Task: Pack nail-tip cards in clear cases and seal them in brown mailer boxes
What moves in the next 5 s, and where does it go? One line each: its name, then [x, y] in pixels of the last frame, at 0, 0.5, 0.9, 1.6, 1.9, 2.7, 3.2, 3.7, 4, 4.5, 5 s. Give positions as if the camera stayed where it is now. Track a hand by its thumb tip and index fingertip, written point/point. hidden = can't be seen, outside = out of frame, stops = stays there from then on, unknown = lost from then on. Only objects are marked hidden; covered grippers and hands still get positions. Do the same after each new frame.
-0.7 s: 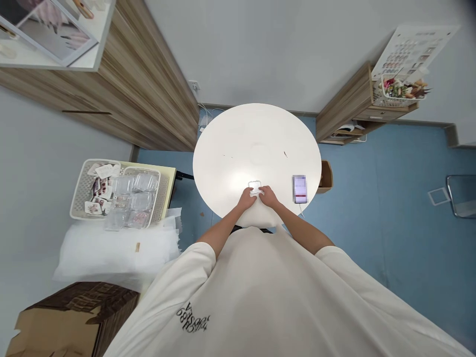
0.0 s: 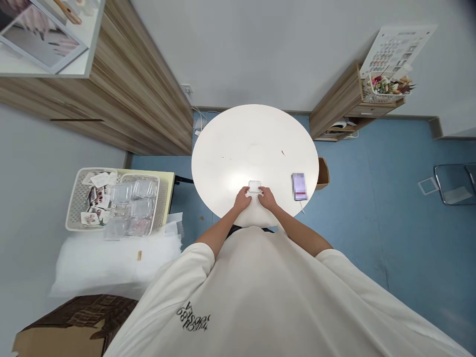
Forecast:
left hand: [249, 198]/[250, 189] [248, 186]/[247, 184] [248, 186]/[248, 186] [248, 187]/[248, 186] [248, 192]/[247, 186] [247, 195]/[246, 186] [231, 196]/[231, 190] [201, 202]/[202, 196] [154, 210]/[155, 202] [84, 224]/[83, 219] [84, 208]/[79, 205]
right hand: [260, 195]/[258, 188] [260, 187]/[257, 186] [260, 186]/[256, 188] [263, 190]/[258, 189] [263, 188]/[258, 187] [259, 192]/[256, 187] [253, 187]/[248, 185] [215, 194]/[210, 193] [170, 203]/[165, 203] [105, 215]/[101, 216] [92, 210]/[89, 212]

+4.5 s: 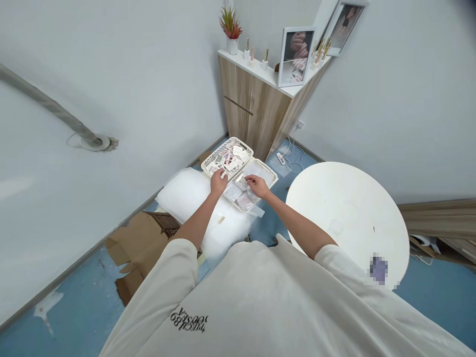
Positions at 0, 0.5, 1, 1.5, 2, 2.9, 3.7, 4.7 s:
nail-tip card: hidden hidden hidden [230, 159] [312, 194] [368, 247] [363, 237] [363, 237]
left hand: [226, 175]/[226, 171] [224, 163]/[221, 158] [219, 161]/[221, 158] [230, 160]/[234, 159] [299, 197]/[302, 199] [332, 240]/[332, 232] [330, 228]/[329, 221] [335, 227]/[336, 221]
right hand: [250, 181]/[245, 179] [245, 172]/[240, 171] [248, 172]/[243, 171] [251, 173]/[248, 172] [306, 192]/[309, 191] [353, 247]/[351, 243] [348, 238]/[347, 233] [355, 230]/[348, 227]

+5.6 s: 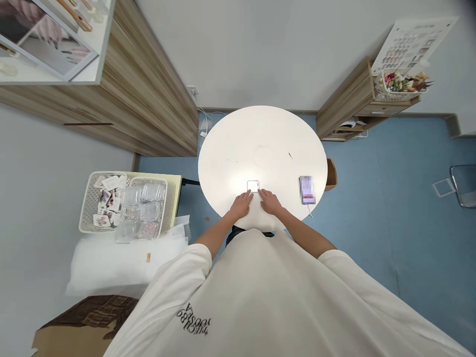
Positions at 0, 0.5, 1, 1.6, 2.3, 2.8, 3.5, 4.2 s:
clear plastic case: [253, 185] [253, 186] [229, 181] stops
nail-tip card: [253, 186] [253, 186] [227, 181] stops
left hand: [246, 206]/[253, 195] [244, 208]/[253, 196] [221, 203]/[228, 189] [217, 208]/[225, 192] [229, 248]/[229, 231] [199, 269]/[196, 251] [154, 283]/[155, 270] [151, 282]/[153, 270]
right hand: [263, 202]/[259, 190] [262, 201]/[258, 191] [239, 199]/[234, 186] [238, 206]/[236, 191] [247, 240]/[245, 227] [221, 256]/[218, 243] [172, 277]/[174, 265] [168, 271]/[168, 259]

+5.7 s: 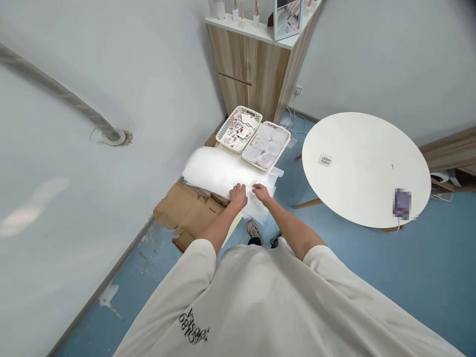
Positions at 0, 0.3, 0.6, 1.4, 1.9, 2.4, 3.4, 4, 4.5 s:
clear plastic case: [325, 160] [325, 160] [325, 160] [325, 160] [325, 160] [325, 160] [325, 160] [327, 160] [347, 174]
nail-tip card: [325, 160] [325, 160] [325, 160] [325, 160] [325, 160] [325, 160] [325, 160] [328, 160] [348, 174]
white bubble wrap sheet: [229, 178] [229, 178] [228, 175] [290, 165] [361, 168] [372, 181] [355, 171] [361, 169] [361, 169]
left hand: [245, 197]/[245, 189] [243, 196]/[244, 189] [238, 186]/[239, 181] [281, 172]/[279, 161] [341, 173]/[341, 163] [349, 189]/[350, 184] [341, 182]/[348, 175] [325, 162]/[330, 156] [347, 177]/[351, 169]
right hand: [254, 191]/[253, 186] [252, 187]/[250, 183] [245, 183]/[241, 179] [322, 164]/[318, 160] [396, 160]/[391, 156] [389, 167]/[382, 164] [355, 193]/[351, 186] [350, 194]/[348, 188] [357, 197]/[352, 191]

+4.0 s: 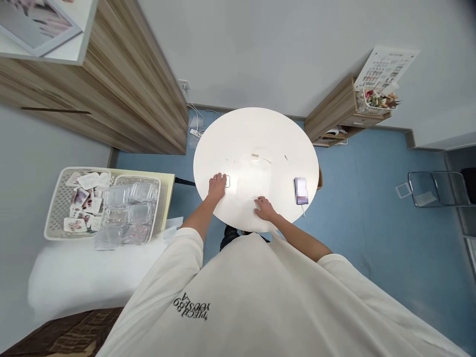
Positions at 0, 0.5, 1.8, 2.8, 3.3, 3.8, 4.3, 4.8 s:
clear plastic case: [225, 180] [248, 189] [254, 190] [256, 191] [252, 198] hidden hidden hidden
nail-tip card: [226, 180] [249, 189] [254, 190] hidden hidden hidden hidden hidden
left hand: [221, 188]/[225, 176] [246, 196]/[248, 184] [246, 187]/[247, 181] [249, 196]/[254, 190] [252, 204]/[252, 197] [249, 188]/[250, 187] [248, 196]/[250, 182] [250, 200]/[255, 190]
right hand: [256, 210]/[255, 201] [263, 210]/[259, 204] [265, 193]/[263, 193] [265, 193]/[261, 190] [261, 202]/[255, 200] [256, 188]/[252, 186] [261, 186]/[261, 178] [263, 188]/[269, 187]

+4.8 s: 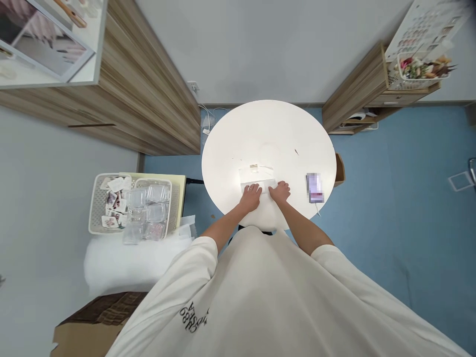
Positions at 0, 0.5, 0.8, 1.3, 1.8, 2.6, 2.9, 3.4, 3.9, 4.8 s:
left hand: [256, 198]/[262, 188] [254, 202]/[261, 192] [252, 200]/[259, 190] [246, 193]/[240, 189] [249, 190]/[243, 188] [257, 191]/[255, 185] [257, 188]/[258, 183] [255, 197]/[261, 186] [258, 202]/[259, 192] [254, 201]/[254, 188]
right hand: [271, 186]/[277, 184] [270, 188]/[275, 182] [261, 190]/[261, 184] [261, 198]/[256, 186] [263, 198]/[256, 185] [265, 203]/[257, 191] [267, 203]/[260, 190] [267, 201]/[260, 192] [267, 201]/[261, 196] [261, 183]/[261, 179]

